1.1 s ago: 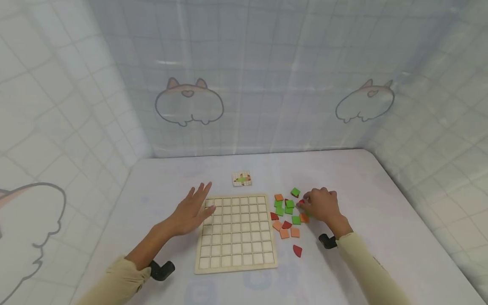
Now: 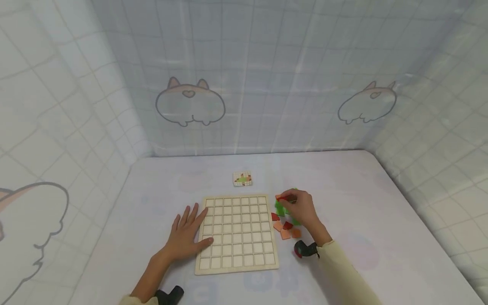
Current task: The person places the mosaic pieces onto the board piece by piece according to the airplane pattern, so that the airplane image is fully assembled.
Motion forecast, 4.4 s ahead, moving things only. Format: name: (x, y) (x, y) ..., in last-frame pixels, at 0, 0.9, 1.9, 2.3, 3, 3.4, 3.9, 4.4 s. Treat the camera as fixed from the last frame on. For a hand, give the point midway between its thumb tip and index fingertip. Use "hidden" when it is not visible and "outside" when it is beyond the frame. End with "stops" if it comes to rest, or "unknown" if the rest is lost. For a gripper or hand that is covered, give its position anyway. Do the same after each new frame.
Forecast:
red quarter-circle tile: (280, 197) (263, 214) stops
orange square tile: (279, 198) (279, 198) (279, 198) (277, 197) (278, 199) (270, 216) (264, 225) (265, 225)
right hand: (275, 201) (256, 217) (271, 203) (271, 198) (272, 201) (264, 220) (259, 231) (266, 220)

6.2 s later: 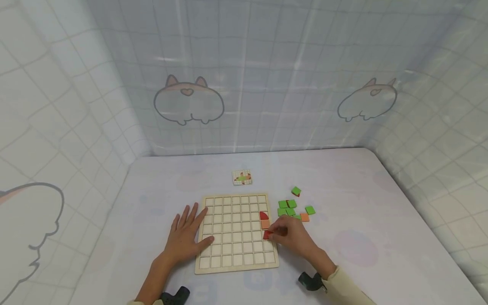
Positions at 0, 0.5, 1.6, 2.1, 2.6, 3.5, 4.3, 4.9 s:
orange square tile: (278, 225) (278, 225) (278, 225) (278, 225) (278, 227) (254, 223) stops
right hand: (262, 237) (258, 239) (279, 209) (286, 206) (271, 232) (249, 227) (252, 231) (266, 232)

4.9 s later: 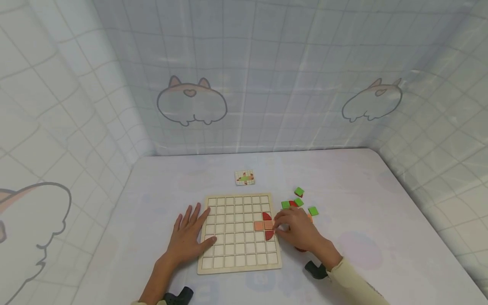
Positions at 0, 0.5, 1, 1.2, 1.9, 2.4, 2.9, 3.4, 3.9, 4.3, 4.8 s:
orange square tile: hidden (301, 230) (302, 232) (301, 232) (275, 230) (258, 236) stops
green square tile: (285, 213) (285, 213) (285, 213) (285, 213) (285, 213) (285, 213) (286, 212) (287, 212) (289, 212) (284, 216) (272, 218)
right hand: (268, 233) (293, 233) (294, 238) (295, 237) (270, 237) (254, 242) (253, 240) (278, 229) (282, 223) (277, 222) (265, 222)

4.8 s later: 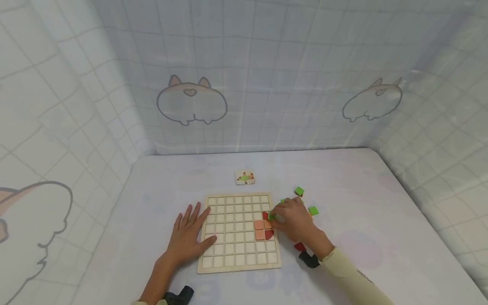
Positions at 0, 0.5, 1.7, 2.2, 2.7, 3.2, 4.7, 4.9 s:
green square tile: (271, 217) (249, 226) stops
green square tile: hidden hidden (300, 222) (288, 220) (253, 231) (249, 236) stops
right hand: (265, 222) (245, 229) (290, 227) (281, 226) (247, 236) (244, 241) (276, 226) (274, 224)

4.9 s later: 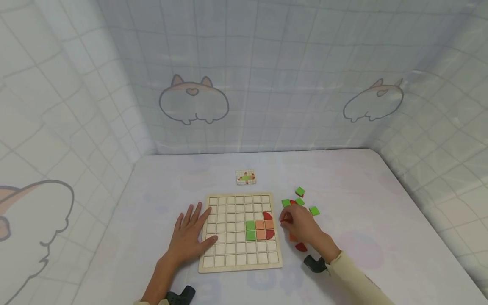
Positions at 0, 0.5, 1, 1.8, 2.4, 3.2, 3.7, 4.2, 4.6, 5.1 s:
red quarter-circle tile: (283, 220) (257, 210) (241, 215) (240, 217) (239, 208) stops
orange square tile: (293, 237) (293, 237) (293, 237) (293, 237) (293, 237) (293, 237) (293, 237) (294, 241) (291, 234) (271, 218)
right hand: (275, 224) (250, 212) (233, 214) (232, 220) (231, 212) (265, 202) (289, 210) (286, 245) (287, 239) (267, 225)

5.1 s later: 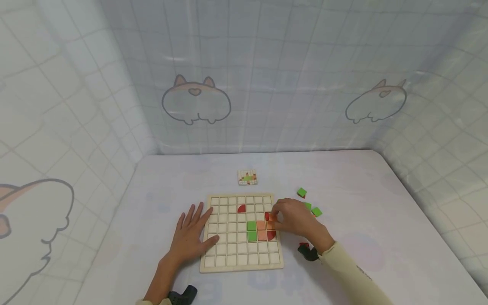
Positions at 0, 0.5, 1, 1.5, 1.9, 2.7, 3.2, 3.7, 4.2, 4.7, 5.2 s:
orange square tile: (271, 218) (244, 215) (242, 217) stops
green square tile: (287, 203) (287, 203) (287, 203) (289, 204) (290, 205) (262, 212) (242, 227) stops
right hand: (268, 225) (239, 222) (236, 222) (259, 211) (282, 210) (255, 215) (235, 233) (233, 232) (233, 232) (262, 223) (296, 219)

